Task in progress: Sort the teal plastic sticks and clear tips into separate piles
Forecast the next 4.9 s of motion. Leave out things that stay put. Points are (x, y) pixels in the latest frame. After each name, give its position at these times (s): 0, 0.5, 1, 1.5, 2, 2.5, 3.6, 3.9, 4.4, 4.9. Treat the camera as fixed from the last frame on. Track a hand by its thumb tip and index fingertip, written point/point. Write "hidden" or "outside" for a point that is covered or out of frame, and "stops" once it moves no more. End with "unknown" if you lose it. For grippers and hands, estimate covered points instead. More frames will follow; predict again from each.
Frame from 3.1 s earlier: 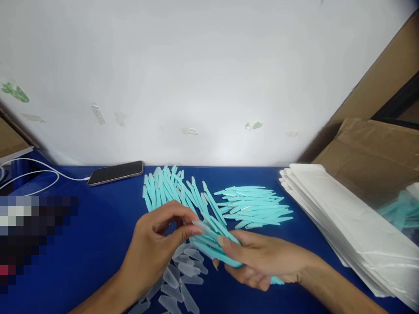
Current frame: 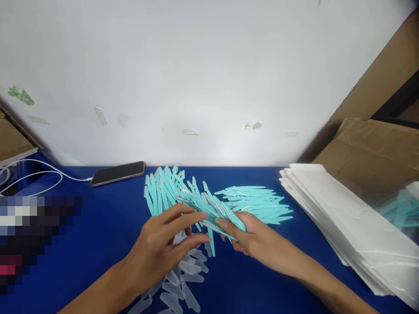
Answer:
bunch of teal plastic sticks: (219, 218) (218, 225) (222, 223) (227, 221) (219, 226) (224, 226) (236, 210) (233, 218) (225, 252) (214, 271)
clear plastic tip: hidden hidden hidden hidden (202, 230) (197, 222) (184, 215) (184, 239) hidden hidden
left hand: (202, 236)/(209, 217) (194, 239)/(208, 237) (190, 233)/(197, 239) (201, 235)/(203, 235) (207, 223)/(203, 243) (202, 220)/(209, 228) (181, 205)/(182, 220) (188, 237)/(183, 250) (182, 201)/(191, 205) (208, 244)/(212, 247)
right hand: (218, 225)/(221, 234) (215, 235)/(223, 245) unknown

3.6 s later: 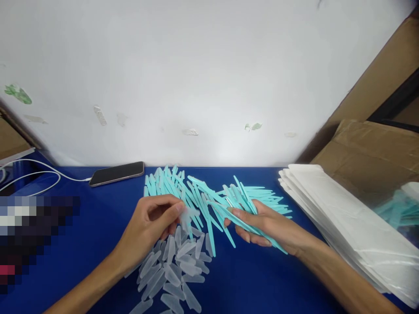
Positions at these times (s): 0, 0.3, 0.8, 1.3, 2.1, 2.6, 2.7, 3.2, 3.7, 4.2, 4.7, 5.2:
bunch of teal plastic sticks: (237, 210) (233, 218) (227, 253) (216, 271) (216, 269) (217, 271) (217, 269) (216, 269) (213, 272) (215, 271) (223, 266) (246, 203)
clear plastic tip: (185, 215) (185, 240) hidden hidden hidden hidden hidden hidden hidden hidden hidden hidden
clear plastic tip: hidden hidden hidden (206, 237) (206, 235) (206, 234) (206, 234) (206, 234) (205, 236) (206, 237) (188, 209) (189, 215)
left hand: (182, 206)/(183, 221) (189, 237)/(184, 251) (183, 201)/(192, 205) (209, 245)/(213, 247) (211, 240)/(213, 250) (211, 243)/(217, 243) (211, 243)/(214, 245) (209, 246)/(208, 243) (214, 249)/(210, 250) (216, 249)/(211, 251) (193, 213)/(192, 219) (195, 219)/(189, 230)
right hand: (231, 210)/(229, 221) (229, 219)/(222, 232) (233, 248)/(229, 287) (211, 257)/outside (208, 251)/outside (211, 254)/outside (212, 255)/(216, 313) (213, 256)/outside (209, 252)/outside (212, 255)/outside (220, 251)/(232, 309) (240, 195)/(238, 211)

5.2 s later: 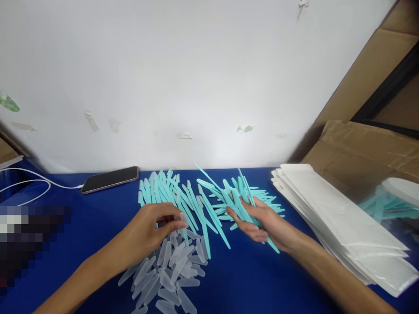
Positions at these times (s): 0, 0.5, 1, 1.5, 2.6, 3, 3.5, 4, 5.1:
bunch of teal plastic sticks: (238, 205) (238, 203) (234, 210) (217, 227) (242, 176) (241, 180) (241, 180) hidden hidden
clear plastic tip: (183, 219) (182, 244) hidden hidden hidden hidden hidden hidden hidden
left hand: (190, 222)/(183, 234) (187, 248)/(179, 256) (173, 254)/(176, 258) (167, 195)/(177, 184) (171, 214)/(186, 214) (168, 215)/(183, 219) (162, 204)/(171, 206) (148, 200)/(159, 201) (145, 199)/(155, 203)
right hand: (232, 197)/(231, 212) (233, 197)/(229, 209) (228, 202)/(225, 221) (216, 224)/(221, 246) (233, 187)/(238, 178) (230, 180)/(232, 179) (227, 177)/(228, 178) (185, 210)/(208, 209) (176, 207)/(179, 197)

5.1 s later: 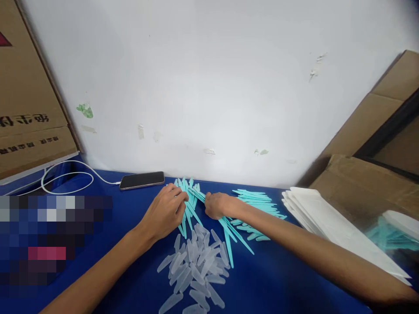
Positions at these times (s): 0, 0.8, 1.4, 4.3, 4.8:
bunch of capped teal plastic sticks: (215, 211) (224, 181) (234, 168) (206, 196) (209, 196)
left hand: (181, 199)/(187, 204) (185, 200)/(192, 203) (215, 213)/(211, 229) (162, 184)/(162, 187) (163, 185)/(163, 187)
right hand: (199, 211)/(200, 203) (214, 172)/(219, 175) (230, 158)/(230, 163) (191, 199)/(196, 194) unknown

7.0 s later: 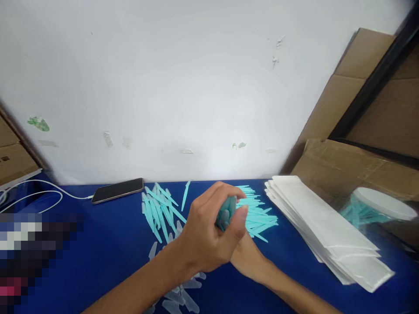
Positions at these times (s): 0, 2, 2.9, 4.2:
bunch of capped teal plastic sticks: (227, 215) (227, 219) (210, 234) (224, 228)
left hand: (246, 209)/(250, 203) (236, 221)/(243, 212) (194, 235)/(208, 220) (137, 221)/(142, 239)
right hand: (212, 232)/(215, 232) (224, 233)/(225, 236) (219, 236)/(209, 227) (232, 231)/(221, 216)

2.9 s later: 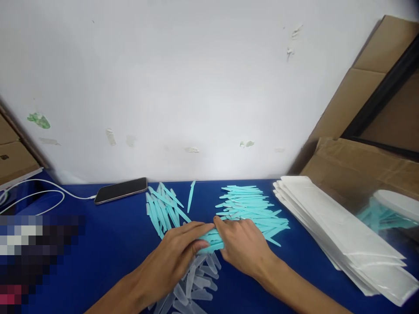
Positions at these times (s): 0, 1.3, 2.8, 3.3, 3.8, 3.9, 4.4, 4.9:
bunch of capped teal plastic sticks: (219, 238) (232, 231) (233, 235) (233, 236) (233, 236) (233, 236) (233, 236) (229, 233)
left hand: (204, 241)/(219, 224) (144, 227)/(149, 246) (148, 221)/(150, 238) (152, 221)/(152, 236) (155, 217)/(158, 230) (155, 218)/(158, 231) (163, 219)/(161, 230) (163, 211)/(162, 227)
right hand: (228, 240)/(218, 230) (241, 235)/(228, 218) (244, 238)/(229, 225) (243, 237)/(229, 224) (243, 238)/(229, 224) (243, 238)/(229, 224) (243, 238)/(228, 225) (244, 235)/(228, 222)

